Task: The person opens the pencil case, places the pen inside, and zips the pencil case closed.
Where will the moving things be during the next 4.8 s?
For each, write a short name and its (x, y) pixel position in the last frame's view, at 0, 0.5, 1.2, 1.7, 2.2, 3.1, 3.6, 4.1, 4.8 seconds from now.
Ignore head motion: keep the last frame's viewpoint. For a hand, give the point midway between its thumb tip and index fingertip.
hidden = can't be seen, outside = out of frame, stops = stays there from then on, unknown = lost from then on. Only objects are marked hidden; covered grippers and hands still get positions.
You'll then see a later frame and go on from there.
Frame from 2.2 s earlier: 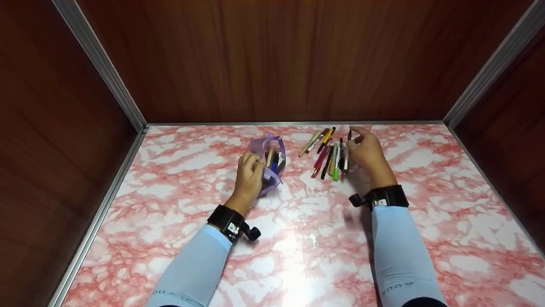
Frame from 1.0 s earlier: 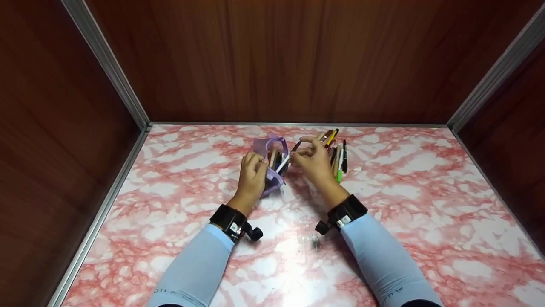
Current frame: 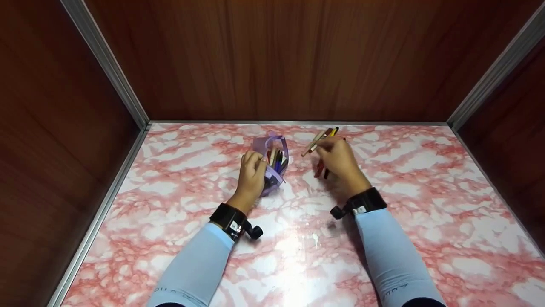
black pen: (345, 156) (345, 156) (344, 155) (351, 158) (354, 163) (354, 151) (338, 141) (310, 147) (284, 159)
right hand: (320, 144) (346, 141) (351, 148) (352, 153) (356, 153) (364, 134) (350, 129) (325, 133) (293, 149)

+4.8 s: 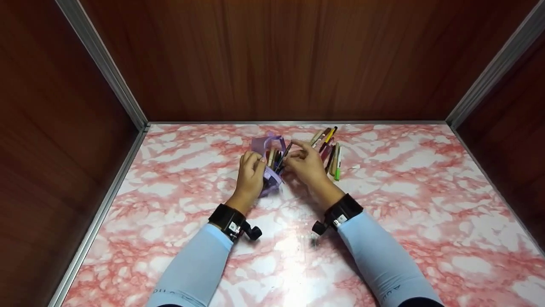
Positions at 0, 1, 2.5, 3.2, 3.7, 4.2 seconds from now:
right hand: (292, 149) (317, 144) (344, 150) (348, 153) (351, 149) (352, 147)

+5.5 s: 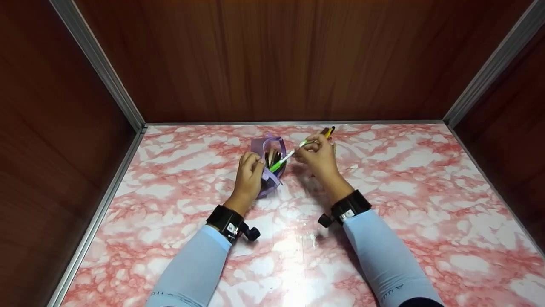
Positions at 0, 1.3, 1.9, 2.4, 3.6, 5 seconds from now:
beige pen: hidden hidden (333, 162) (339, 162) (339, 157) (271, 161)
right hand: (306, 143) (325, 145) (339, 150) (343, 152) (346, 138) (278, 165)

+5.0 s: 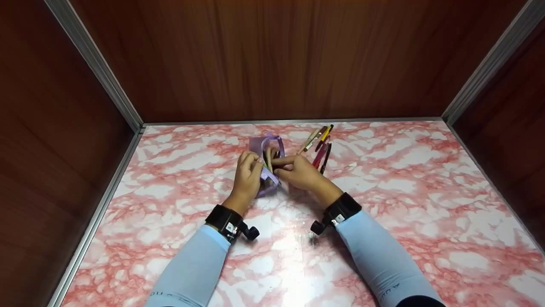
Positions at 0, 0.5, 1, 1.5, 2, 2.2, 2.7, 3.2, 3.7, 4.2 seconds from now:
slim black pen: (326, 159) (326, 159) (326, 159) (326, 159) (331, 162) (336, 159) (336, 157) (340, 160) (323, 155) (296, 150)
right hand: (277, 164) (277, 170) (306, 150) (329, 147) (333, 150) (338, 149) (337, 149) (343, 143) (333, 134) (312, 136)

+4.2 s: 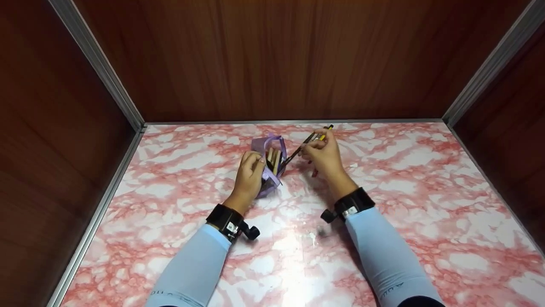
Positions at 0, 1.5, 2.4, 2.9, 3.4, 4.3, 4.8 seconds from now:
red pen: (314, 173) (314, 173) (329, 167) (330, 169) (337, 171) (297, 153) (274, 164)
right hand: (313, 137) (325, 148) (334, 155) (335, 156) (339, 152) (315, 138) (284, 155)

